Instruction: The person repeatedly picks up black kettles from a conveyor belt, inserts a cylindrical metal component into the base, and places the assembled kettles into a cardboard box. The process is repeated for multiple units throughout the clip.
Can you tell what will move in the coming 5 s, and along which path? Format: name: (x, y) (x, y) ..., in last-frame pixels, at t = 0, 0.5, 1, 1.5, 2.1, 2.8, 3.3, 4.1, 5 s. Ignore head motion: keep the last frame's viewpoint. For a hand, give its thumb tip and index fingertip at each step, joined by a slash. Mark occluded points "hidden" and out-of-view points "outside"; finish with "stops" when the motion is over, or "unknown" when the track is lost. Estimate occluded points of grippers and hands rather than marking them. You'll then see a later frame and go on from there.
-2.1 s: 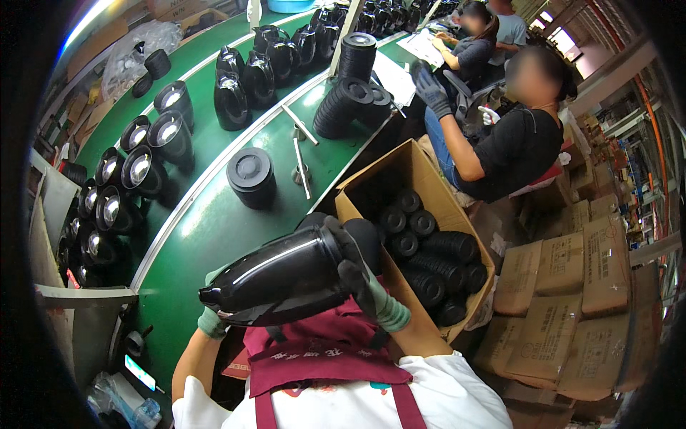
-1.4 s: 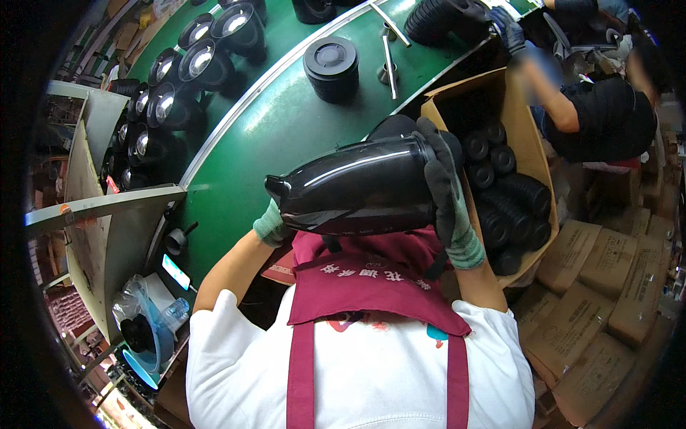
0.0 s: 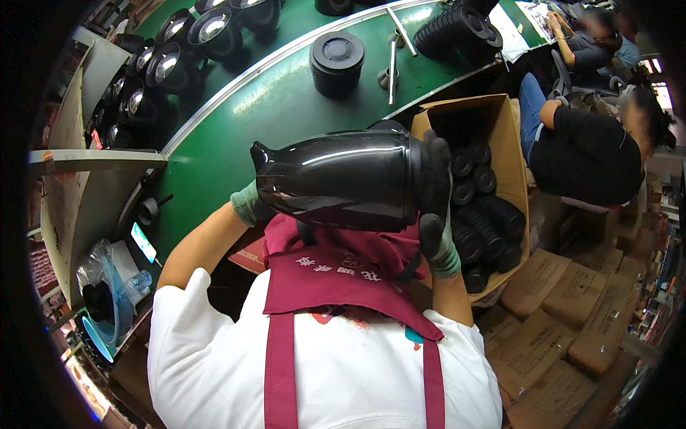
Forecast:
glossy black kettle: (338, 180) (348, 196) (362, 193) (365, 189) (431, 195) (436, 205) (394, 211) (380, 225) (380, 225)
metal T-handle wrench: (391, 75) (391, 75) (391, 75) (391, 75) (391, 75) (391, 75) (393, 81) (430, 173) (392, 187)
round black base cap: (418, 177) (430, 192) hidden hidden hidden (480, 191) (409, 194) hidden (422, 223)
left hand: (305, 183)/(321, 164) (318, 182)/(325, 155) (312, 183)/(322, 148) (317, 174)/(324, 149) (392, 241)/(406, 187) (359, 234)/(373, 190) (381, 235)/(395, 186) (418, 185)/(404, 169) (395, 155)/(387, 146)
right hand: (417, 226)/(428, 150) (425, 194)/(428, 163) (439, 180)/(429, 148) (410, 183)/(404, 159) (422, 192)/(425, 165) (456, 203)/(464, 170) (396, 94)/(424, 87) (431, 183)/(425, 158) (416, 197)/(412, 194)

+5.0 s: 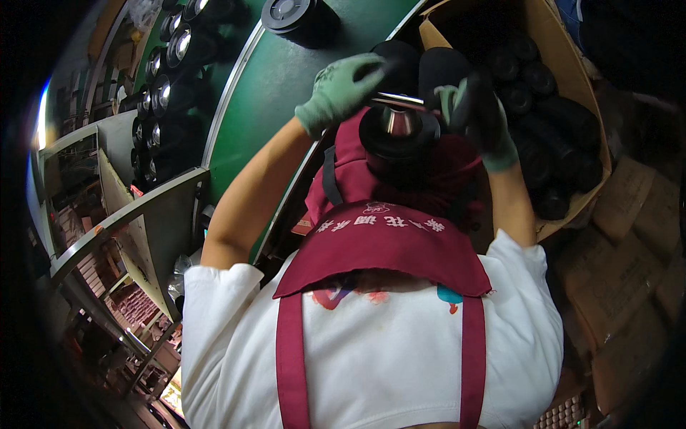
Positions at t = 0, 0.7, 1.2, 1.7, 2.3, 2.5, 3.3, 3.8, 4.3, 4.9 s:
glossy black kettle: (399, 156) (399, 156) (399, 156) (399, 156) (399, 156) (399, 156) (393, 141) (253, 66) outside outside
glossy black kettle: (210, 9) (210, 9) (210, 9) (210, 9) (210, 9) (210, 9) (210, 9) (210, 9) outside (190, 33)
metal T-handle wrench: (399, 107) (412, 100) (355, 96) (353, 114) (375, 135) (385, 130) (381, 19) (360, 21) (340, 24) (340, 24)
round black base cap: (399, 133) (399, 133) (399, 133) (399, 133) (399, 133) (399, 133) (377, 118) (142, 81) hidden hidden
left hand: (394, 70)/(389, 64) (391, 36)/outside (403, 107)/(390, 109) (352, 120)/(337, 101) (362, 116)/(382, 100) (375, 110)/(398, 95) (411, 166)/(398, 124) (215, 50)/(245, 25) (228, 9)/outside (213, 72)/(208, 51)
right hand: (434, 110)/(430, 108) (391, 59)/(380, 42) (324, 74)/(324, 71) (316, 85)/(315, 82) (388, 119)/(413, 119) (407, 133)/(432, 124) (408, 42)/(423, 26) (380, 79)/(364, 35) outside (242, 31)/(218, 11)

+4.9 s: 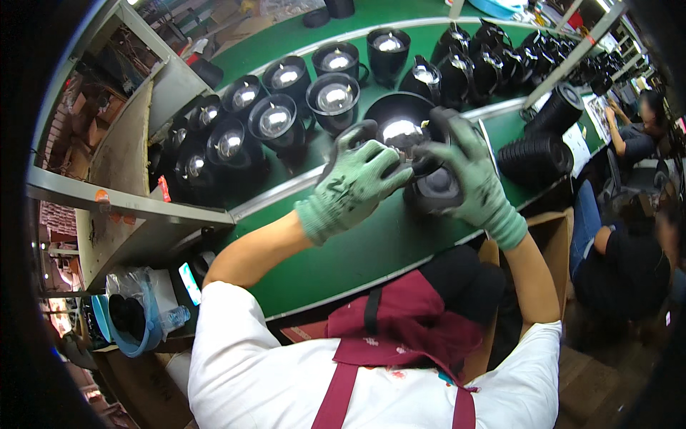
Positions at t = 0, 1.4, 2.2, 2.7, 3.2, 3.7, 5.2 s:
glossy black kettle: (402, 134) (360, 328) (367, 312) (387, 328) (394, 340) (411, 348) (468, 336)
round black base cap: (436, 182) (427, 313) (431, 289) (442, 311) hidden hidden hidden
left hand: (383, 189)/(406, 174) (336, 311)/(348, 294) (328, 293)/(341, 274) (338, 297)/(348, 276) (360, 306)/(375, 285) (378, 316)/(389, 290) (426, 281)/(429, 253)
right hand: (433, 180)/(436, 144) (414, 314)/(415, 295) (428, 330)/(436, 269) (445, 328)/(447, 293) (443, 330)/(450, 301) (456, 340)/(464, 308) (463, 329)/(481, 299)

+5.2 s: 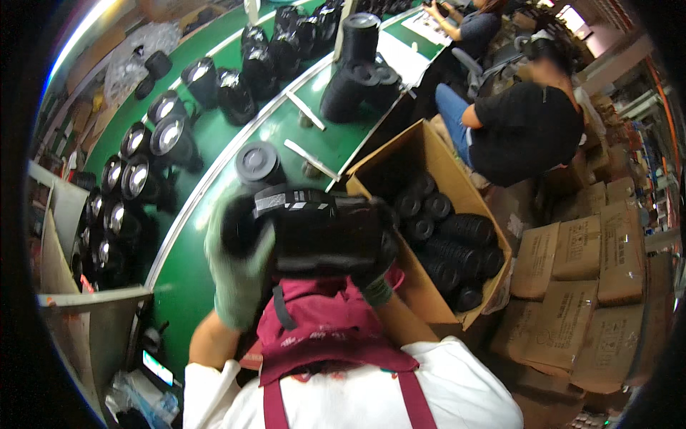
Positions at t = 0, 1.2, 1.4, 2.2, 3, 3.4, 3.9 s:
glossy black kettle: (316, 234) (276, 263) (284, 263) (254, 256) (218, 123) (221, 128) hidden
glossy black kettle: (202, 82) (202, 82) (202, 82) (202, 82) (199, 72) (193, 56) (160, 114)
round black base cap: hidden (298, 251) (313, 244) hidden hidden hidden hidden
left hand: (260, 213)/(250, 190) (212, 243)/(228, 244) (237, 254)/(248, 251) (194, 222)/(197, 207) (200, 82)/(200, 73) (188, 64)/(194, 61) (149, 157)/(159, 139)
right hand: (340, 242)/(345, 208) (304, 283)/(292, 240) (320, 223)/(303, 195) (269, 214)/(259, 203) (220, 123)/(230, 114) (232, 128)/(239, 120) (208, 152)/(190, 134)

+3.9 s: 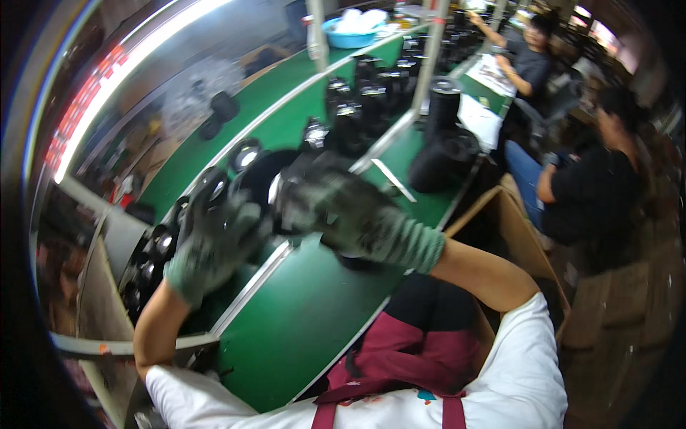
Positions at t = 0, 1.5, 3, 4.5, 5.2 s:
glossy black kettle: (268, 193) hidden (378, 372) (387, 372) (389, 373)
round black base cap: hidden (349, 243) (431, 339) (452, 348) (448, 352)
right hand: (323, 238)/(305, 220) (358, 258)/(358, 228) (438, 345)/(424, 318) (443, 351)/(437, 324) (452, 343)/(435, 317)

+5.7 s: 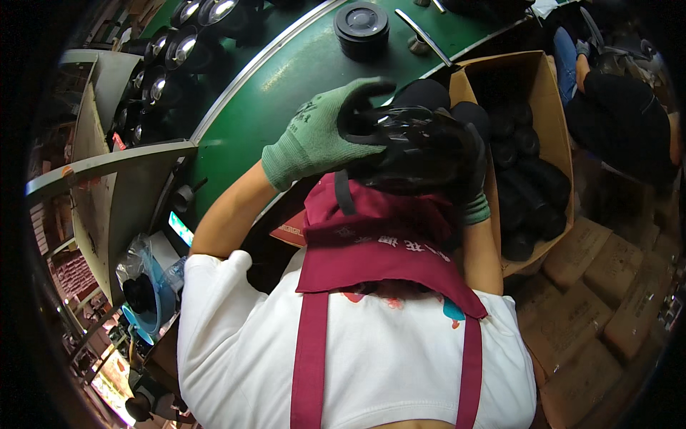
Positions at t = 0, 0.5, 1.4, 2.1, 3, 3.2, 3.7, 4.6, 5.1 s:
glossy black kettle: (413, 150) (460, 172) (435, 165) (433, 175) stops
metal T-handle wrench: (422, 40) (422, 40) (417, 35) (461, 123) (451, 149) (458, 154) (420, 127) (374, 134) (396, 141)
round black base cap: hidden hidden (448, 147) hidden (448, 161) stops
left hand: (373, 146)/(385, 91) (436, 224)/(447, 189) (420, 191)/(431, 139) (455, 140)/(442, 122) (472, 110)/(479, 100) (465, 111)/(496, 95) (435, 110)/(417, 76) (381, 141)/(383, 126) (379, 126)/(408, 120)
right hand: (450, 152)/(450, 122) (455, 158)/(462, 126) (426, 52)/(444, 36) (460, 129)/(454, 104) (440, 222)/(434, 209) (511, 130)/(493, 115) (396, 74)/(385, 83) (363, 89)/(362, 80) (410, 134)/(429, 144)

